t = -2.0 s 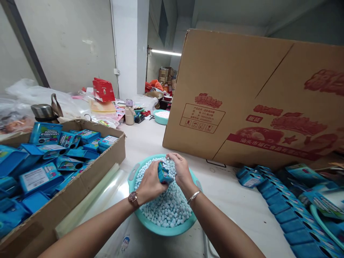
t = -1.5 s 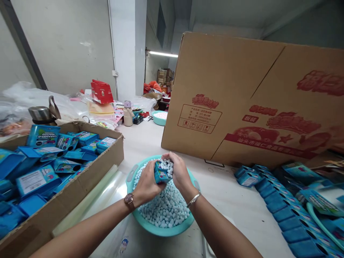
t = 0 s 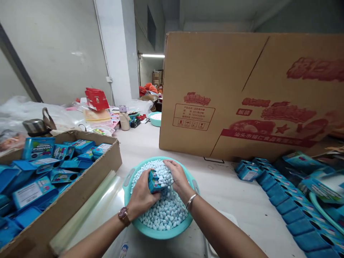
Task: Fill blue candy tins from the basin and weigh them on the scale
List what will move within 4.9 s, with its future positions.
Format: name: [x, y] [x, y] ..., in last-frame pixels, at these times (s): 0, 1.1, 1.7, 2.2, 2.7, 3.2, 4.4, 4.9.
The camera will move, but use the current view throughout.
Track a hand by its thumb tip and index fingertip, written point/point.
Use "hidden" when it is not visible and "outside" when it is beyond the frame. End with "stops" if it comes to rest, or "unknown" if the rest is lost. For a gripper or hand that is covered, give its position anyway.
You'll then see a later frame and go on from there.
blue candy tin: [156, 178] [158, 175] [158, 173] [155, 169] [166, 173] [228, 208] hidden [234, 221]
blue candy tin: [154, 185] [156, 183] [157, 181] [156, 178] [166, 186] [237, 226] hidden [220, 238]
left hand: [157, 191]/[155, 169] [161, 189]/[157, 166] [160, 191]/[156, 167] [163, 186]/[155, 165] [176, 194]/[164, 168] [247, 239]/[223, 201] unknown
right hand: [165, 161]/[164, 162] [157, 159]/[156, 163] [169, 158]/[165, 160] [168, 155]/[159, 161] [189, 157]/[180, 158] [284, 218]/[269, 210] [262, 168]/[255, 158] [247, 164]/[240, 157]

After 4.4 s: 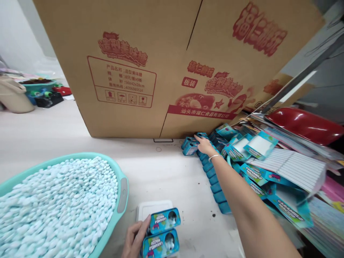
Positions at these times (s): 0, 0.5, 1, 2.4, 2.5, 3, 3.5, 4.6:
blue candy tin: hidden [157, 232] [157, 232] [157, 232] [157, 232] [167, 221] [171, 218] [166, 230]
handful of pale blue candies: hidden hidden hidden [68, 200] [86, 195] [188, 200] [187, 206] [216, 231]
right hand: [199, 145]/[195, 136] [186, 145]/[181, 139] [54, 257]/[64, 208] [78, 179]/[68, 185] [93, 176]/[86, 181] [193, 181]/[189, 185] [192, 185]/[188, 191] [217, 215]/[220, 218]

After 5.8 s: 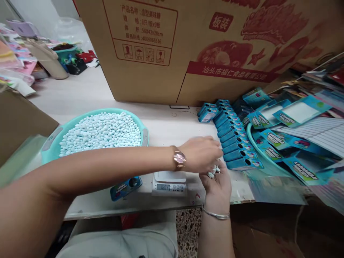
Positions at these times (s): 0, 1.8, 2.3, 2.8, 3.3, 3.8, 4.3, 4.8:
blue candy tin: hidden hidden [183, 158] [183, 154] [176, 152] [170, 155] [175, 159] [175, 159]
handful of pale blue candies: [214, 171] [201, 162] [199, 161] [198, 160] [196, 159] [204, 164] [210, 170] [218, 179]
right hand: [216, 160]/[219, 164] [206, 150]/[204, 149] unknown

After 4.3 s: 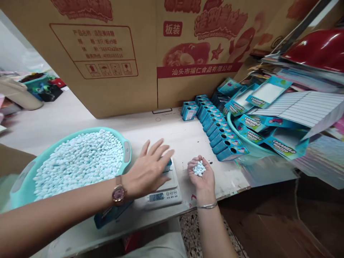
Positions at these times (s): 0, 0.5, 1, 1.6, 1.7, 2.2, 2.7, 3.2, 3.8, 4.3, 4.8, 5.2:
handful of pale blue candies: [199, 168] [208, 176] [206, 175] [180, 152] [178, 150] [174, 151] [177, 150] [175, 153] [174, 152] [172, 153] [187, 150] [197, 154]
left hand: [169, 175]/[174, 152] [184, 180]/[183, 178] [184, 181]/[181, 179] [162, 158]/[162, 160] [160, 158]/[160, 160] [154, 164]/[157, 162] [152, 163]/[155, 161] [153, 165]/[155, 163] [152, 166]/[155, 164] [154, 165]/[155, 159] [150, 161]/[151, 159] [138, 163]/[140, 160]
right hand: [200, 159]/[201, 157] [210, 167]/[211, 164] [207, 166]/[209, 163] [183, 137]/[181, 139] [180, 135]/[178, 138] [174, 134]/[172, 138] [177, 133]/[176, 138] [176, 135]/[175, 140] [175, 136]/[173, 140] [174, 136]/[173, 141] [185, 135]/[186, 140] [195, 140]/[198, 144]

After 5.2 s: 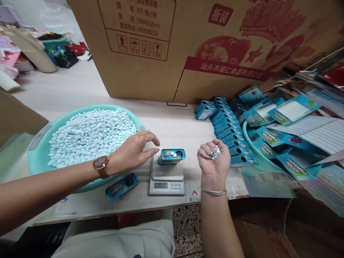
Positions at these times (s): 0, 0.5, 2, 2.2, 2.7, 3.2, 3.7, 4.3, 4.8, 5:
handful of pale blue candies: [215, 153] [215, 155] [201, 149] [211, 154] [219, 168] [217, 169] [206, 157] [203, 160] [212, 165] [211, 166]
left hand: [158, 149]/[159, 146] [166, 153]/[168, 148] [201, 145]/[197, 147] [187, 146]/[184, 150] [169, 134]/[168, 136] [167, 152]/[169, 149] [190, 153]/[192, 151] [197, 146]/[196, 147] [178, 154]/[176, 154] [179, 154]/[177, 158]
right hand: [217, 140]/[218, 144] [217, 142]/[217, 146] [203, 137]/[202, 139] [209, 143]/[213, 144] [220, 156]/[223, 156] [220, 159]/[221, 159] [210, 146]/[211, 146] [208, 149]/[211, 149] [217, 155]/[220, 157] [216, 155]/[220, 157]

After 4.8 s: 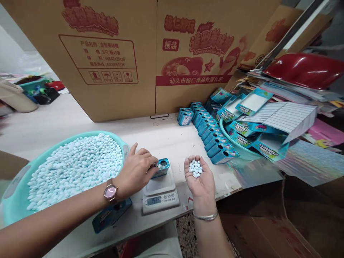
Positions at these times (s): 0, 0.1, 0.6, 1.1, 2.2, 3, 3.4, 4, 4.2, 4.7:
blue candy tin: [160, 168] [160, 168] [160, 166] [159, 166] [191, 120] [189, 124] stops
blue candy tin: [112, 215] [112, 215] [112, 215] [112, 215] hidden [116, 214] [147, 183] [154, 173] stops
handful of pale blue candies: [195, 168] [194, 169] [201, 172] [202, 174] [211, 178] [189, 190] [194, 183] [184, 161] [181, 160] [175, 160]
left hand: [159, 166]/[159, 166] [160, 165]/[160, 169] [169, 165]/[169, 157] [164, 172]/[164, 154] [190, 113]/[187, 116] [101, 227]/[117, 197] [146, 188]/[147, 157] [121, 193]/[103, 163] [120, 198]/[110, 172] [155, 185]/[152, 161]
right hand: [198, 158]/[200, 158] [196, 158]/[199, 159] [202, 163]/[204, 162] [205, 165]/[207, 164] [211, 170]/[212, 169] [191, 178]/[193, 177] [196, 170]/[198, 171] [185, 150]/[185, 151] [181, 148]/[181, 150] [177, 145]/[176, 149]

